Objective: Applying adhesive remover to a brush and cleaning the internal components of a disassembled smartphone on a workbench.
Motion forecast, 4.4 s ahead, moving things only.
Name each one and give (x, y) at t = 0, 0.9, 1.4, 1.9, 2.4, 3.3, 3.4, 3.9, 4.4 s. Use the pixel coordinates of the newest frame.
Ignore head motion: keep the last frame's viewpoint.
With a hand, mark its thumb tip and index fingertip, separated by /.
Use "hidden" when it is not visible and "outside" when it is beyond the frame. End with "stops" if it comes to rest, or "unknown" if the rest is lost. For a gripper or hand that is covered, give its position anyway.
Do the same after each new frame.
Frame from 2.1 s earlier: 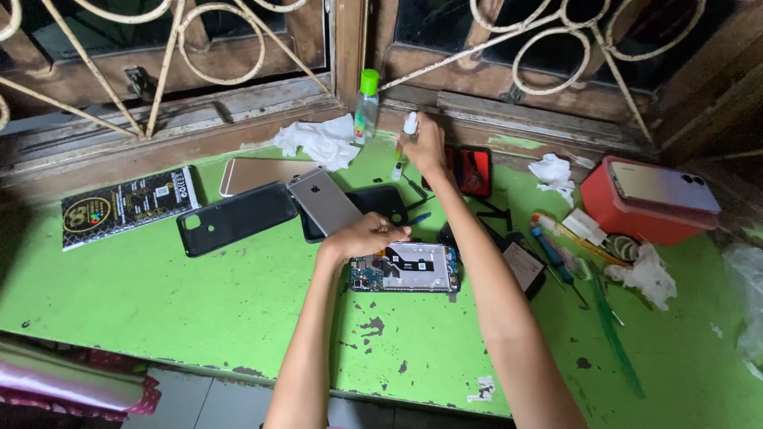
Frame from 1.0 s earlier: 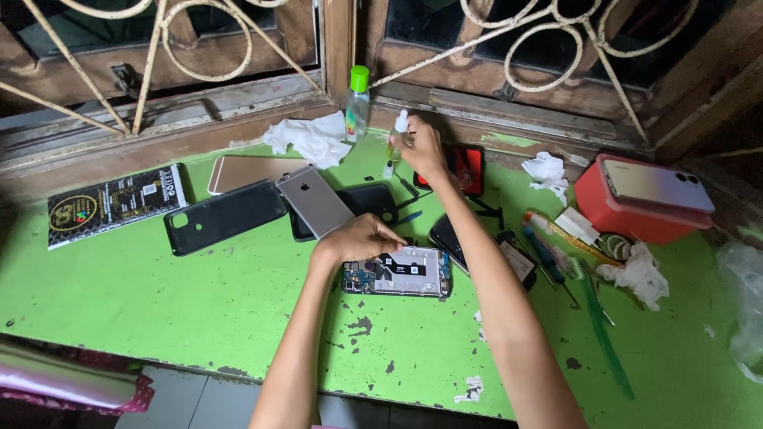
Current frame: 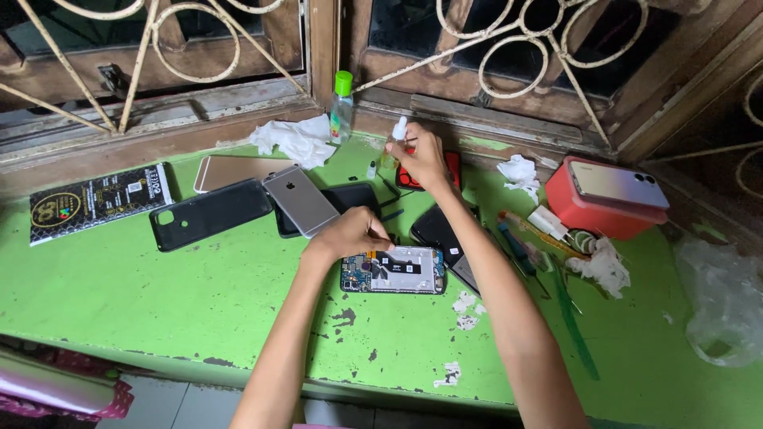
clear glass dropper bottle: (392, 155) (400, 161) (400, 164) (403, 165) (402, 165) (401, 175) (400, 178) (398, 180) (402, 172)
white dropper cap with pipette: (399, 131) (407, 138) (407, 141) (410, 143) (409, 142) (407, 148) (405, 150) (401, 156) (408, 145)
left hand: (396, 251)/(394, 246) (396, 270)/(389, 249) (396, 274)/(395, 251) (391, 270)/(397, 249) (389, 263)/(398, 244) (390, 218)/(389, 192) (389, 201)/(373, 175) (399, 177)/(395, 176) (408, 180)/(395, 164)
right hand: (384, 145)/(395, 135) (394, 154)/(405, 141) (394, 158)/(406, 144) (396, 158)/(409, 146) (398, 159)/(407, 146) (395, 165)/(405, 149) (393, 168)/(401, 154) (390, 176)/(401, 165) (392, 148)/(401, 138)

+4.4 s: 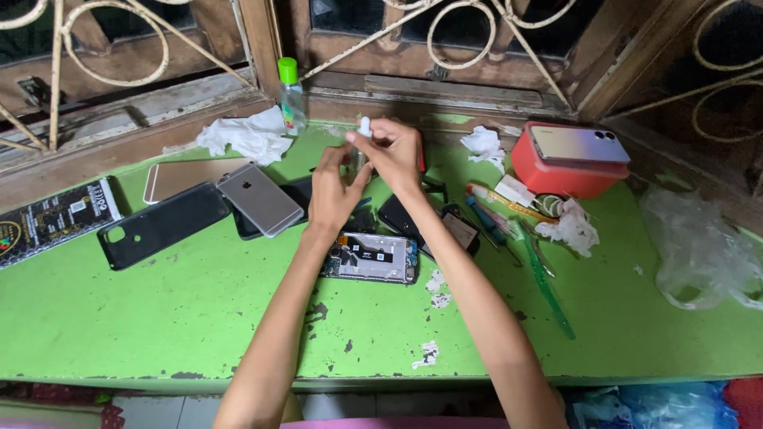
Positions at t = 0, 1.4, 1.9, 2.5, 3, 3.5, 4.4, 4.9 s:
clear glass dropper bottle: (361, 158) (359, 158) (356, 156) (364, 153) (366, 150) (361, 177) (346, 176) (352, 178)
white dropper cap with pipette: (364, 130) (362, 125) (361, 123) (366, 118) (376, 117) (364, 139) (353, 146) (364, 147)
left hand: (370, 166)/(354, 151) (371, 165)/(352, 143) (359, 167)/(342, 139) (388, 167)/(374, 141) (378, 159)/(379, 145) (388, 192)/(387, 196) (364, 183)/(363, 185) (363, 189)/(356, 189)
right hand: (347, 135)/(355, 123) (347, 132)/(351, 120) (348, 126)/(344, 135) (352, 119)/(345, 108) (360, 115)/(356, 95) (333, 126)/(352, 147) (321, 150)/(347, 142) (348, 142)/(362, 150)

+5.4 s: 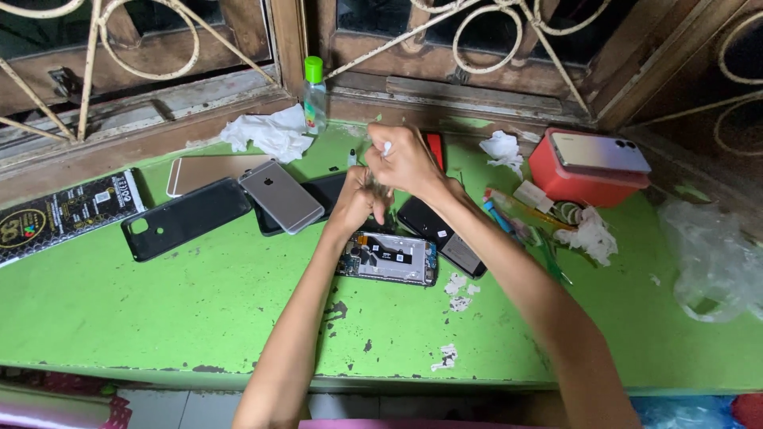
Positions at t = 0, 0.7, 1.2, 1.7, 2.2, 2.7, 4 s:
clear glass dropper bottle: (379, 187) (378, 195) (383, 169) (370, 172) (376, 174) (379, 171) (380, 168)
left hand: (389, 224)/(384, 209) (345, 227)/(385, 220) (399, 202)/(395, 183) (381, 192)/(377, 178) (394, 213)/(396, 197) (398, 201)/(396, 179) (394, 202)/(397, 177)
right hand: (373, 151)/(384, 155) (345, 164)/(374, 163) (378, 154)/(378, 128) (359, 160)/(370, 140) (369, 158)/(361, 126) (374, 138)/(376, 124) (372, 131)/(378, 107)

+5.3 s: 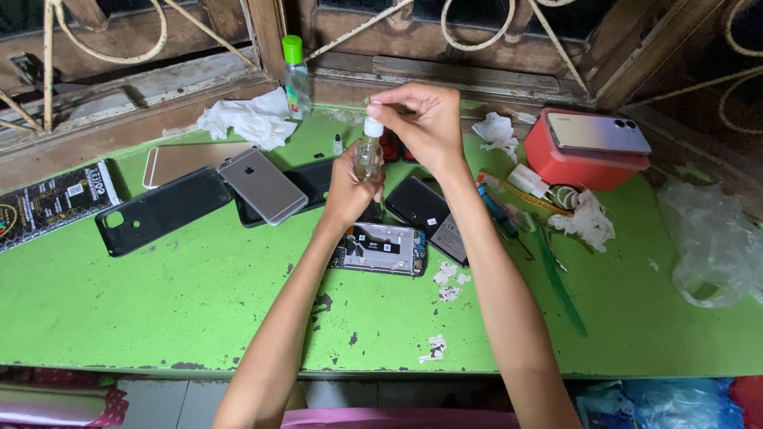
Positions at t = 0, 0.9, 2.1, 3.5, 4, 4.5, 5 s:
white dropper cap with pipette: (373, 124) (380, 120) (377, 121) (471, 185) (417, 188) (401, 184) (393, 186)
left hand: (382, 185)/(382, 165) (381, 186)/(381, 171) (376, 185)/(377, 169) (394, 189)/(399, 184) (418, 178)/(393, 181) (409, 169)/(387, 169) (397, 175)/(379, 174)
right hand: (366, 106)/(371, 94) (369, 112)/(373, 94) (369, 103)/(375, 87) (484, 173)/(483, 168) (415, 166)/(417, 158) (397, 164)/(403, 159) (478, 181)/(480, 165)

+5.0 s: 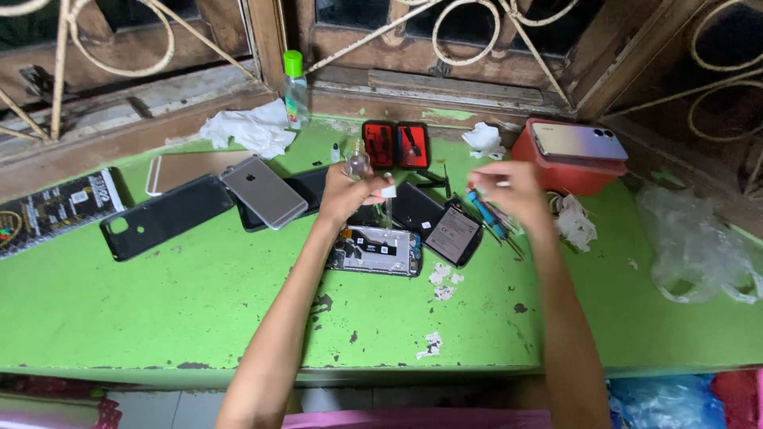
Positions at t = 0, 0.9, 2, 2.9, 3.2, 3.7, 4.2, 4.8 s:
clear glass dropper bottle: (358, 163) (340, 156) (333, 153) (333, 154) (333, 154) (326, 153) stops
white dropper cap with pipette: (389, 192) (377, 177) (378, 166) (379, 167) (379, 167) (372, 163) stops
orange toothbrush: (523, 199) (520, 190) (420, 224) (421, 224) (422, 224) stops
left hand: (393, 181)/(376, 180) (385, 160)/(368, 172) (379, 147)/(361, 159) (379, 150)/(361, 162) (379, 149)/(361, 161) (372, 147)/(355, 160) stops
right hand: (469, 186)/(470, 172) (518, 201)/(518, 201) (433, 240)/(425, 226) (431, 236)/(423, 222) (434, 238)/(425, 223) (434, 235)/(427, 220) (438, 237)/(430, 221) (440, 238)/(430, 223)

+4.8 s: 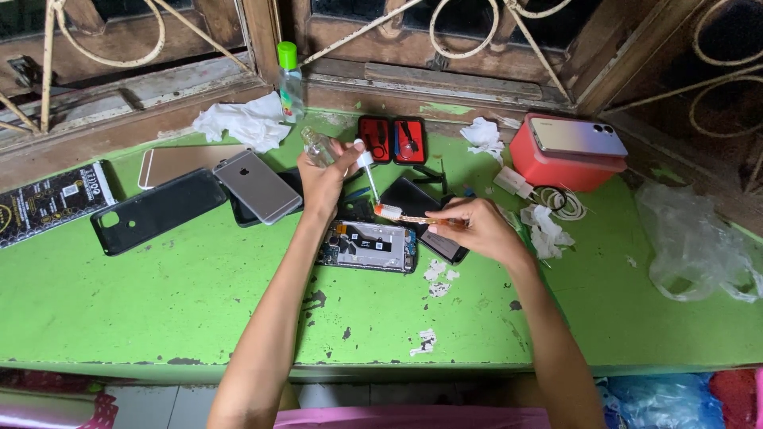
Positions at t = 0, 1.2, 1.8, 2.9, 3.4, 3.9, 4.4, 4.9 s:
clear glass dropper bottle: (318, 148) (354, 156) (383, 173) (373, 167) (371, 164) (366, 160) (362, 157) (371, 165)
white dropper cap with pipette: (364, 158) (393, 181) (422, 109) (378, 138) (376, 135) (372, 131) (361, 128) (380, 134)
orange toothbrush: (422, 219) (393, 147) (447, 67) (395, 108) (384, 113) (379, 112) (388, 112) (391, 114)
left hand: (365, 141)/(347, 154) (398, 170)/(376, 171) (405, 185)/(391, 196) (401, 174)/(386, 188) (396, 172)/(382, 177) (390, 166)/(380, 177) (389, 158)/(378, 169) (395, 166)/(382, 172)
right hand: (436, 234)/(426, 218) (391, 169)/(394, 172) (424, 84)/(434, 95) (375, 123)/(375, 120) (359, 134)/(385, 124) (353, 148)/(374, 107) (373, 141)/(367, 106) (360, 142)/(374, 114)

